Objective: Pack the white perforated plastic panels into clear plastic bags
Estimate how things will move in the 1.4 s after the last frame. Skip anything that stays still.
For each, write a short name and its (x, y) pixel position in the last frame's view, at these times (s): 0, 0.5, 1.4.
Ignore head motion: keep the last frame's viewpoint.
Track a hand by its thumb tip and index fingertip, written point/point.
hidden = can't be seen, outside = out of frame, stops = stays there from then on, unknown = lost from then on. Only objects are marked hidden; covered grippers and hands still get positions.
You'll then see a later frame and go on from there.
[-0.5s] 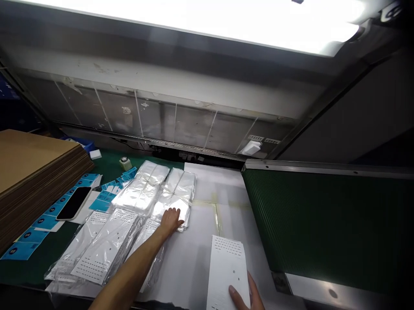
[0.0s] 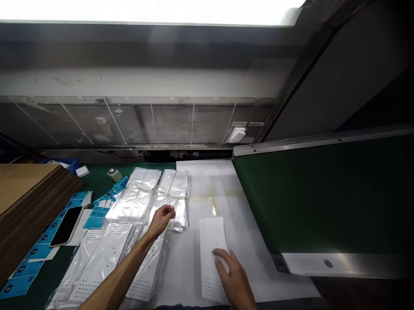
white perforated plastic panel: (214, 258) (198, 239) (207, 287)
clear plastic bag: (175, 209) (191, 246) (213, 224)
left hand: (176, 210)/(176, 211) (178, 236)/(180, 239) (195, 228)/(199, 227)
right hand: (217, 255)/(212, 250) (197, 241)/(194, 248) (234, 294)/(230, 295)

